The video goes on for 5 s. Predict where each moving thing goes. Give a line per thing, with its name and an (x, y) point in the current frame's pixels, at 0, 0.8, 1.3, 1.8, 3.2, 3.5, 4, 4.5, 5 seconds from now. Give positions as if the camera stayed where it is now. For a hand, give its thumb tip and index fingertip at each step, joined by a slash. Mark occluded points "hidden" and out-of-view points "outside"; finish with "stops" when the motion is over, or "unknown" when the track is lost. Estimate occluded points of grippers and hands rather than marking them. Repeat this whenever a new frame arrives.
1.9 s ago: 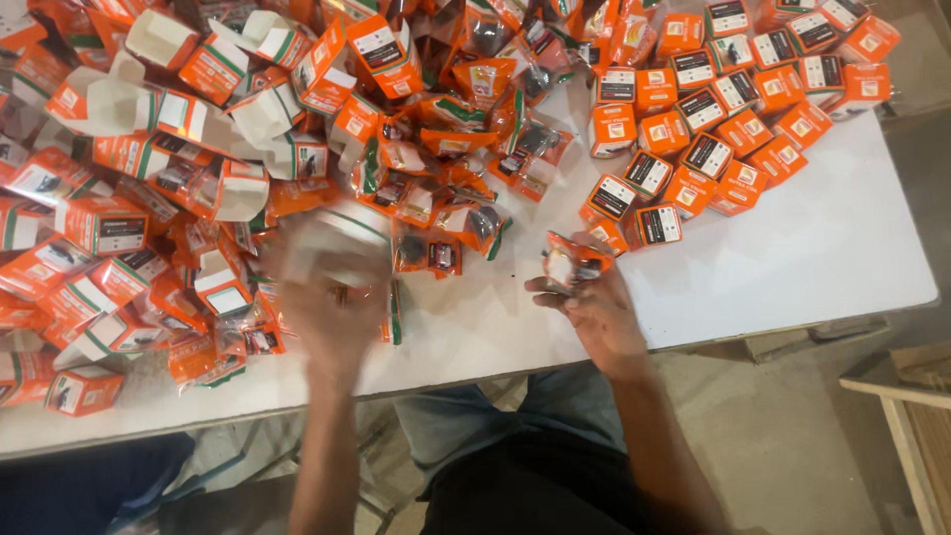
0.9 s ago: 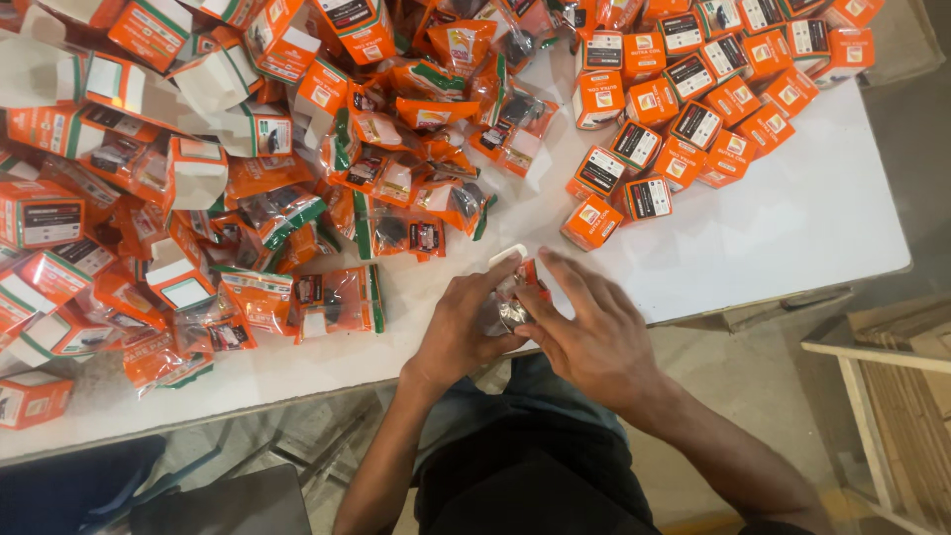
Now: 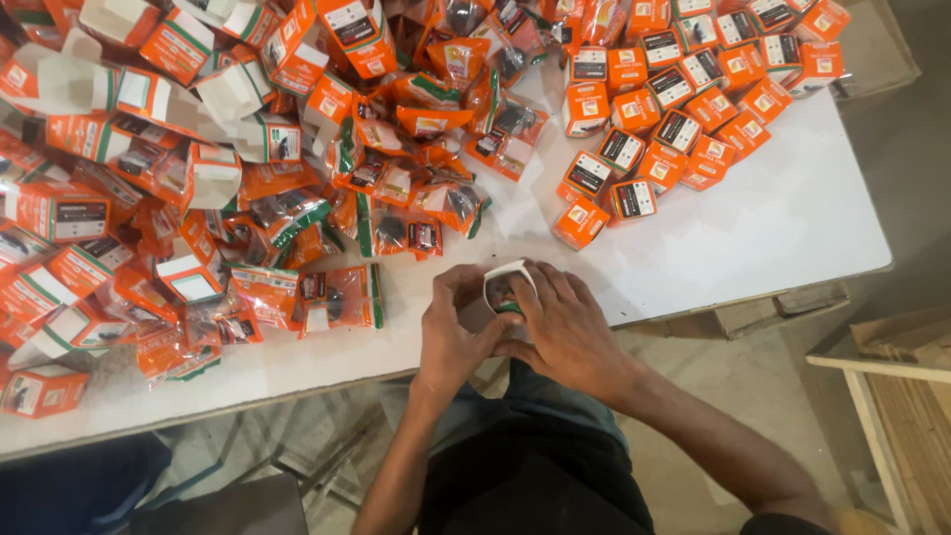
small orange carton: (507, 291) (502, 274) (497, 271) (497, 283) (547, 211) stops
small orange carton: hidden (242, 8) (242, 8) (242, 8) (242, 8) (197, 36) (414, 207) (480, 270) (479, 241)
orange and green plastic packet: (401, 232) (401, 232) (401, 232) (401, 232) (477, 270) (489, 255) (519, 258) (527, 293) (572, 274)
left hand: (519, 317)/(475, 269) (509, 310)/(501, 269) (491, 304)/(500, 283) (499, 314)/(499, 302) (360, 195)/(359, 170) (249, 52)/outside (425, 229)/(416, 192) (496, 296)/(497, 262) (510, 277)/(475, 228)
right hand: (497, 351)/(516, 276) (520, 308)/(512, 263) (517, 306)/(510, 280) (514, 301)/(508, 284) (465, 276)/(449, 244) (488, 247)/(489, 207) (512, 250)/(509, 231) (515, 288)/(521, 258) (567, 272)/(574, 245)

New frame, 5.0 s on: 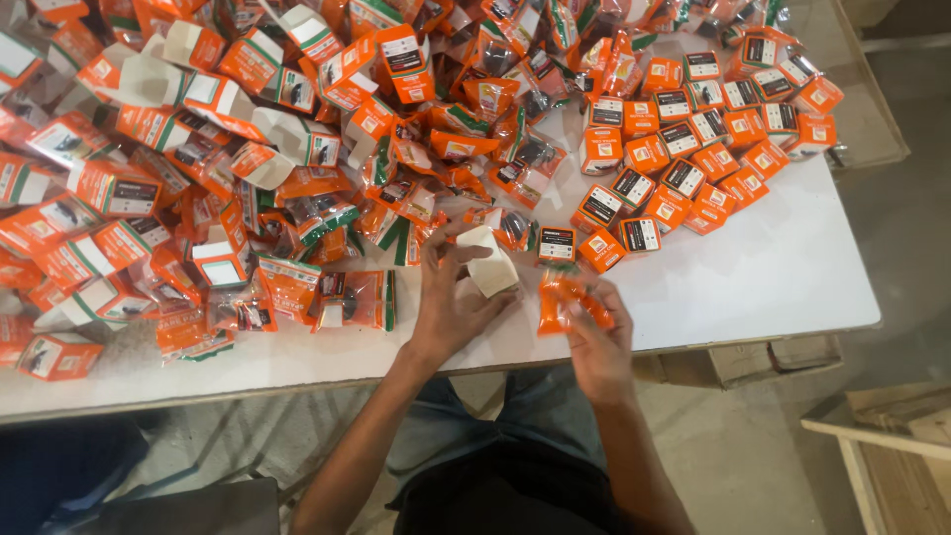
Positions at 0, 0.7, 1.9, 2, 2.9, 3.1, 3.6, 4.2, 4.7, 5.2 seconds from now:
small orange carton: (487, 265) (505, 284) (504, 294) (509, 294) (522, 278) (523, 277) (530, 287) (517, 303) (522, 296) (523, 304)
orange and green plastic packet: (572, 303) (513, 303) (512, 302) (516, 303) hidden hidden (533, 288) hidden hidden hidden
left hand: (515, 298)/(487, 249) (523, 328)/(506, 269) (517, 329)/(501, 266) (517, 327)/(502, 263) (513, 307)/(495, 269) (508, 306)/(499, 269) (524, 313)/(519, 275) (508, 312)/(510, 287) (512, 316)/(515, 293) (508, 332)/(515, 314)
right hand: (568, 297)/(577, 273) (522, 329)/(510, 296) (509, 313)/(511, 278) (514, 330)/(519, 288) (523, 290)/(515, 273) (524, 281)/(523, 267) (533, 305)/(552, 274) (530, 314)/(544, 306) (532, 309)/(526, 292) (531, 331)/(527, 313)

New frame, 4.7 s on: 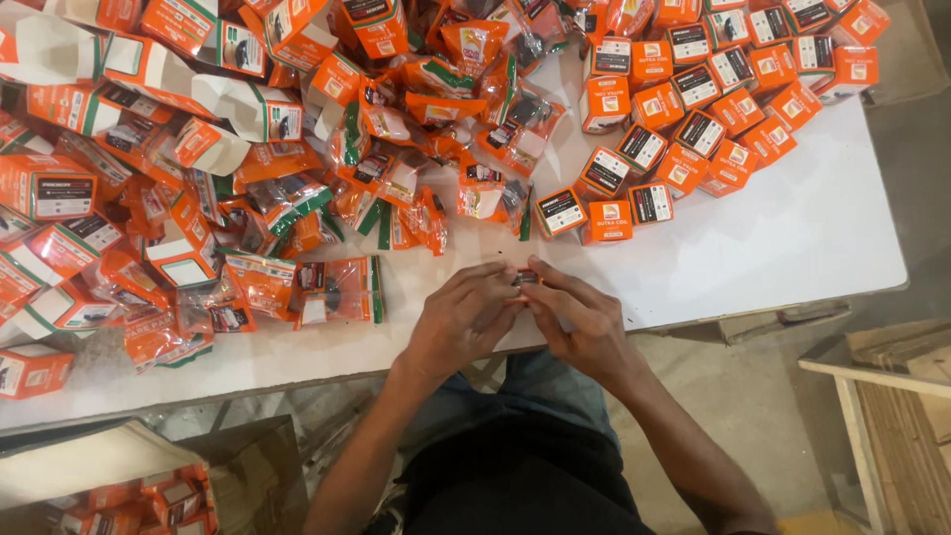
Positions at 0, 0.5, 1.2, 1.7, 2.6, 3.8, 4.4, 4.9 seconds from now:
small orange carton: (522, 282) (523, 291) (668, 218) stops
small orange carton: (211, 146) (211, 146) (211, 146) (203, 145) (470, 230) (510, 294) (500, 281) (493, 289)
orange and green plastic packet: (492, 196) (492, 196) (492, 196) (510, 210) (507, 263) (503, 293) (497, 281) hidden
orange and green plastic packet: (413, 223) (413, 223) (425, 259) (459, 212) stops
left hand: (513, 309)/(515, 285) (509, 325)/(515, 306) (437, 276)/(423, 265) (216, 165)/(168, 126) (482, 298)/(450, 221) (511, 334)/(479, 270) (487, 315)/(486, 287) (490, 317)/(483, 274)
right hand: (533, 299)/(527, 282) (533, 322)/(529, 303) (448, 291)/(447, 234) (531, 220)/(528, 183) (522, 274)/(519, 234) (490, 354)/(506, 292) (504, 327)/(496, 287) (496, 321)/(498, 269)

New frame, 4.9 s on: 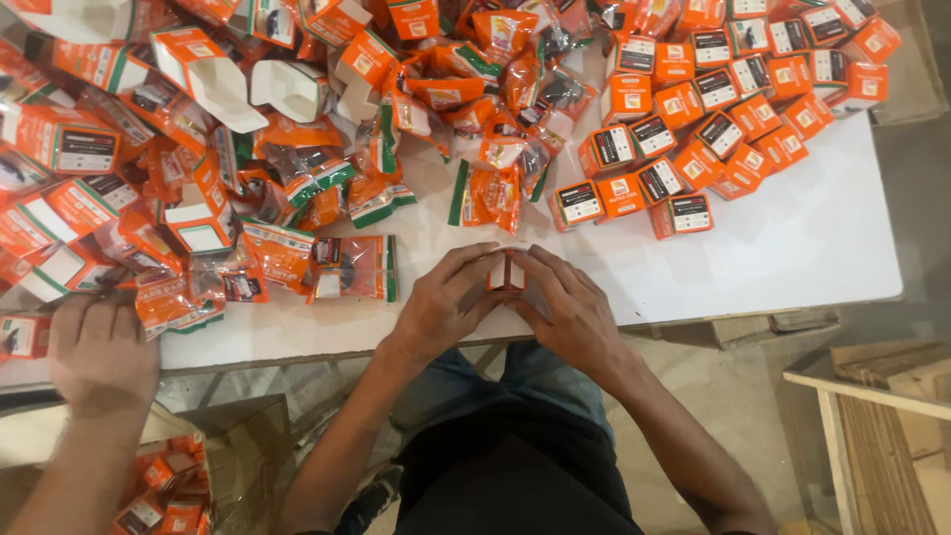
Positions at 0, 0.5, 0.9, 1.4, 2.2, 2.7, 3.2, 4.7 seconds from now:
small orange carton: (507, 272) (506, 282) (505, 277) (502, 278) (578, 243) (609, 243) stops
small orange carton: (201, 215) (201, 215) (201, 215) (201, 215) (201, 215) (201, 215) (432, 296) (501, 273)
orange and green plastic packet: (354, 269) (354, 269) (354, 269) (354, 269) (363, 267) (433, 245) (547, 247) (504, 275)
orange and green plastic packet: (276, 256) (276, 256) (276, 256) (276, 256) (276, 256) (351, 248) (362, 256) (362, 256)
left hand: (503, 298)/(501, 255) (502, 305)/(497, 288) (498, 320)/(502, 295) (498, 317)/(496, 301) (430, 285)/(411, 247) (309, 270)/(271, 236) (462, 298)/(451, 279) (522, 311)/(488, 226)
right hand: (510, 302)/(516, 251) (524, 296)/(524, 296) (516, 304)/(508, 277) (521, 310)/(514, 293) (570, 268)/(576, 247) (434, 271)/(407, 235) (566, 247)/(552, 240) (516, 290)/(512, 274)

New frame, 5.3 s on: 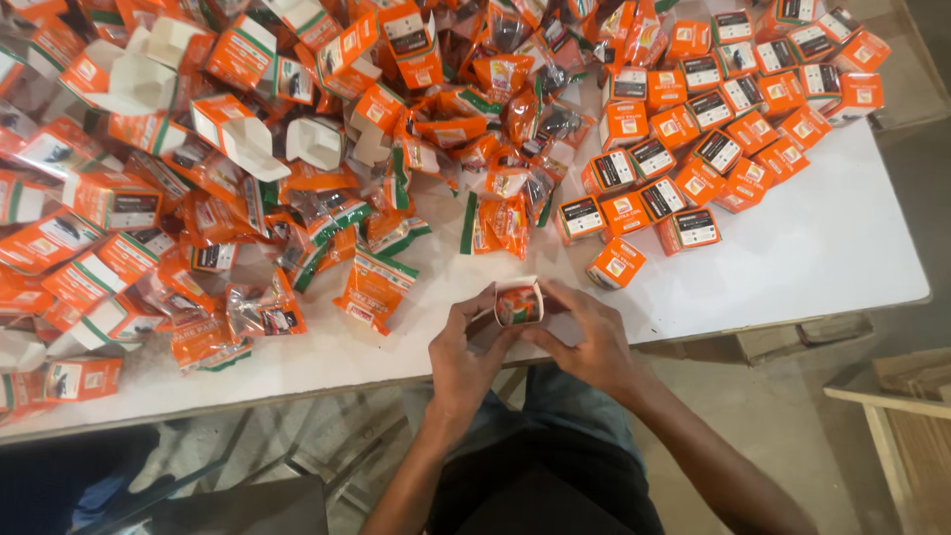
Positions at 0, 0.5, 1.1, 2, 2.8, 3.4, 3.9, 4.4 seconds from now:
small orange carton: (517, 303) (512, 299) (526, 309) (523, 307) (529, 321) (530, 325) (623, 261) (623, 261)
orange and green plastic packet: (376, 288) (376, 288) (376, 288) (376, 288) (376, 288) (376, 288) (426, 321) (539, 311)
left hand: (517, 327)/(491, 295) (503, 330)/(515, 309) (510, 335)/(520, 314) (507, 339)/(510, 322) (521, 351)/(517, 336) (525, 357)/(528, 341) (434, 335)/(404, 292) (295, 124)/(279, 108)
right hand: (523, 335)/(535, 286) (528, 325)/(523, 304) (535, 328)/(532, 304) (530, 325)/(530, 314) (544, 336)/(535, 323) (547, 349)/(544, 342) (458, 388)/(464, 325) (536, 303)/(543, 272)

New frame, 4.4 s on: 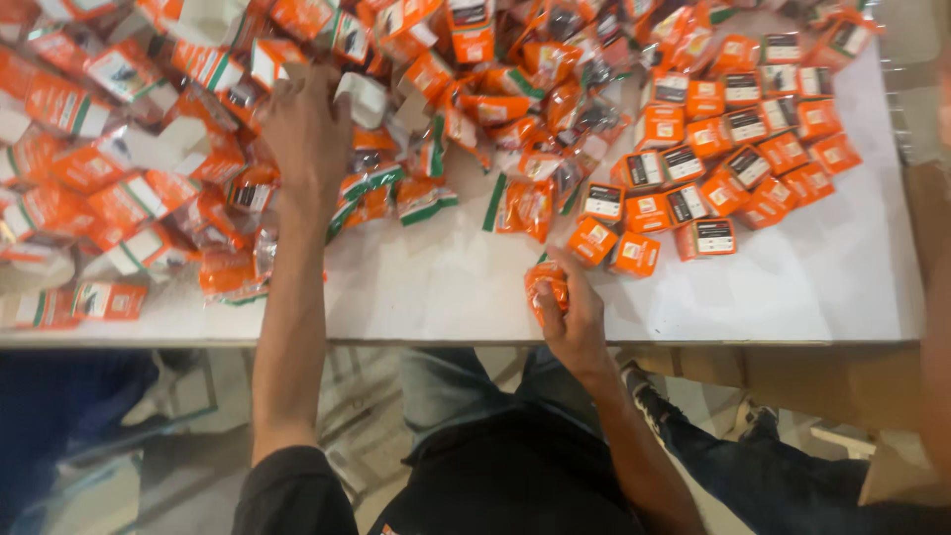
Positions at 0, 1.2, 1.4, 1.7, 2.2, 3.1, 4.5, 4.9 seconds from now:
small orange carton: (361, 100) (550, 299) (553, 296) (554, 292) (545, 287) (542, 282) (543, 274) (550, 261)
left hand: (347, 80)/(335, 62) (546, 332)/(553, 261) (546, 323)/(558, 259) (550, 330)/(557, 262) (532, 330)/(544, 257) (531, 314)/(510, 267) (530, 301)/(534, 287) (498, 295)/(515, 263)
right hand: (544, 283)/(556, 255) (537, 320)/(558, 279) (555, 331)/(555, 283) (559, 317)/(555, 281) (528, 335)/(541, 301) (548, 319)/(570, 270) (558, 293)/(551, 281) (545, 285)/(560, 279)

